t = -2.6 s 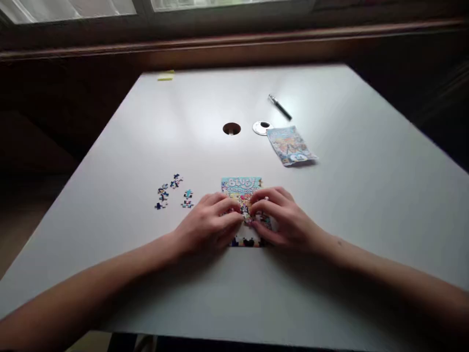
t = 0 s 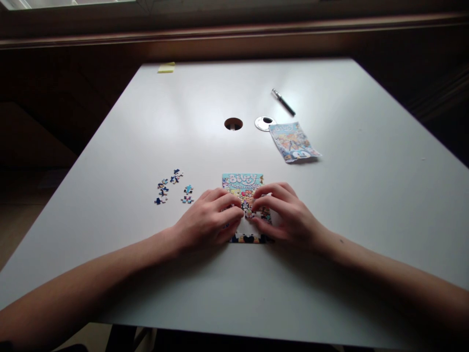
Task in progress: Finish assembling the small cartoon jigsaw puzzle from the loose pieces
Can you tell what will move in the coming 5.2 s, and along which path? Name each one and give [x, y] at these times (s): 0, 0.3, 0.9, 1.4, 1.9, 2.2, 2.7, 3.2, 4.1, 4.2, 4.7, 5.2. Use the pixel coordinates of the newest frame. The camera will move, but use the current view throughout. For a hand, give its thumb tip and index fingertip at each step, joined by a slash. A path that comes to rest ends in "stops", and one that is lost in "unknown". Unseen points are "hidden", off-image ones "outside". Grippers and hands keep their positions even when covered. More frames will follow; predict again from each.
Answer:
navy and white jigsaw piece: [164, 182] [164, 182] [164, 182] [164, 182] [164, 182] [164, 182] [164, 182] [164, 182] [164, 183] [164, 182] [159, 180] [171, 175]
left hand: [239, 220]/[243, 218] [239, 220]/[242, 219] [236, 218]/[241, 221] [235, 218]/[245, 217] [237, 219]/[247, 215] [237, 220]/[243, 217] [237, 218]/[246, 216] [150, 171]/[155, 172] [162, 186]/[167, 183] [163, 186]/[166, 184] [158, 179]/[162, 180] [171, 177]/[171, 169]
right hand: [256, 217]/[254, 212] [256, 216]/[253, 212] [255, 215]/[253, 212] [255, 216]/[252, 211] [259, 215]/[249, 212] [261, 215]/[250, 213] [270, 211]/[258, 209] [294, 199]/[287, 205] stops

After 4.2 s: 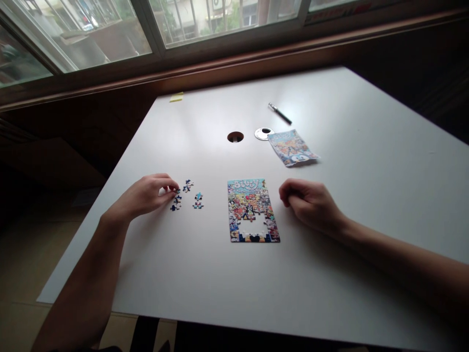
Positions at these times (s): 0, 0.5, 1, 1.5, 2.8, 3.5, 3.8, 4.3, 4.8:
navy and white jigsaw piece: [178, 191] [174, 189] [184, 184] [216, 195] [264, 214] [265, 214] [265, 214] [265, 213] hidden
left hand: [177, 194]/[180, 192] [174, 188]/[176, 189] [184, 185]/[183, 179] [215, 198]/[216, 193] [261, 220]/[271, 215] [262, 221]/[271, 219] [262, 221]/[271, 218] [261, 221]/[270, 219] [252, 222]/[266, 217]
right hand: [293, 199]/[285, 203] [292, 199]/[284, 202] [291, 198]/[284, 202] [292, 198]/[285, 204] [273, 206]/[270, 207] stops

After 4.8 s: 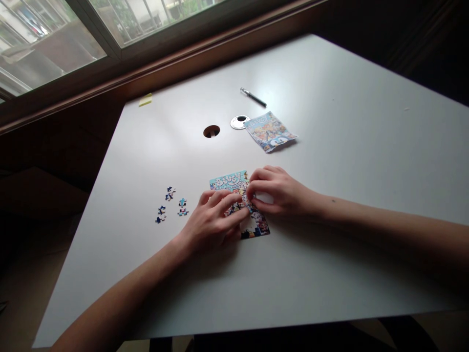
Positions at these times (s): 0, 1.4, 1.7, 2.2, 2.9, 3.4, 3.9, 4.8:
left hand: [236, 221]/[249, 212] [240, 228]/[252, 216] [241, 229]/[252, 217] [240, 231]/[255, 215] [239, 224]/[249, 219] [225, 225]/[227, 215] [225, 239]/[222, 228] [154, 196]/[159, 195]
right hand: [254, 201]/[250, 201] [254, 201]/[251, 201] [253, 201]/[250, 201] [253, 200]/[251, 201] [251, 205]/[251, 200] [257, 210]/[253, 209] [257, 219]/[250, 215] [253, 195]/[255, 198]

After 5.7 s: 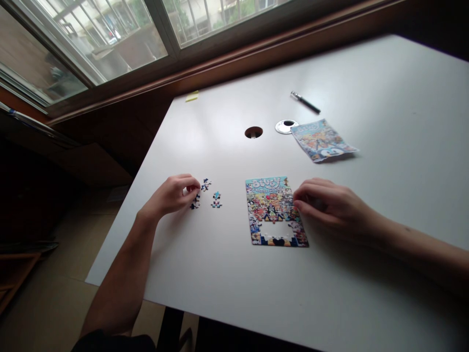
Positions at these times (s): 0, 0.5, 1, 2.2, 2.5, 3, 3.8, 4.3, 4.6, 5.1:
dark blue patterned jigsaw piece: [197, 198] [197, 198] [197, 198] [195, 198] [197, 199] [208, 200] stops
navy and cream jigsaw piece: [204, 188] [204, 188] [204, 188] [204, 188] [204, 188] [204, 188] [202, 193] [203, 196] [203, 197] [232, 213]
left hand: [197, 190]/[201, 193] [197, 191]/[201, 193] [200, 187]/[206, 182] [192, 197]/[198, 197] [194, 199]/[203, 200] [209, 204]/[204, 202] [200, 197]/[206, 194] [200, 199]/[205, 195] [200, 199]/[202, 198] [228, 213]/[231, 211]

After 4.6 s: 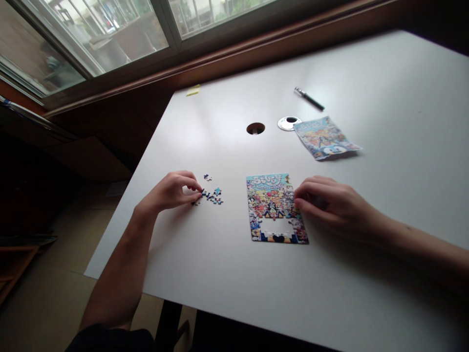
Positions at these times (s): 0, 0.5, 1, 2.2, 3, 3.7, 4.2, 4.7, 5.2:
navy and cream jigsaw piece: [203, 193] [235, 209] [267, 219] stops
left hand: [200, 194]/[203, 194] [228, 209]/[231, 207] [263, 223]/[263, 219] [265, 223]/[268, 222] [263, 227]/[272, 225] [263, 232]/[270, 228] [264, 234]/[271, 229] [231, 202]/[237, 200] [211, 199]/[214, 197]
right hand: [297, 202]/[299, 204] [297, 204]/[298, 205] [295, 236]/[274, 223] [292, 236]/[269, 221] [292, 236]/[271, 223] [293, 235]/[270, 222] [293, 237]/[271, 223] stops

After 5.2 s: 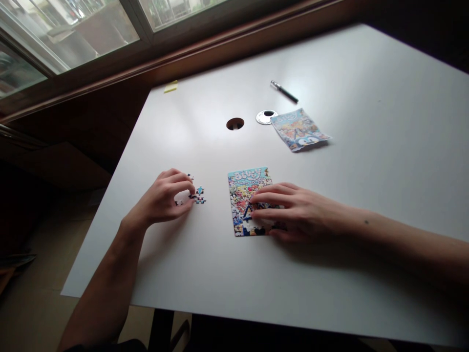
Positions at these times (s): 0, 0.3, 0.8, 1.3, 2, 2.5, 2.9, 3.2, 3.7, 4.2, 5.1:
light blue and white jigsaw piece: [200, 200] [200, 200] [202, 200] [204, 206] [257, 227] [259, 228] [258, 223] [259, 214] stops
left hand: [191, 199]/[195, 197] [191, 200]/[197, 198] [200, 202]/[203, 202] [201, 204]/[202, 206] [250, 233]/[257, 229] [250, 233]/[257, 231] [250, 232]/[256, 226] [246, 235]/[256, 223] [246, 234]/[258, 221] [245, 234]/[255, 222] [243, 231]/[253, 224]
right hand: [272, 228]/[252, 219] [273, 217]/[257, 209] [274, 198]/[267, 194] [274, 197]/[268, 196] [270, 229]/[264, 229] [270, 227]/[268, 229] [270, 223]/[269, 225] [270, 208]/[275, 213] [269, 210]/[273, 213] [268, 211]/[272, 214] [269, 213]/[271, 217]

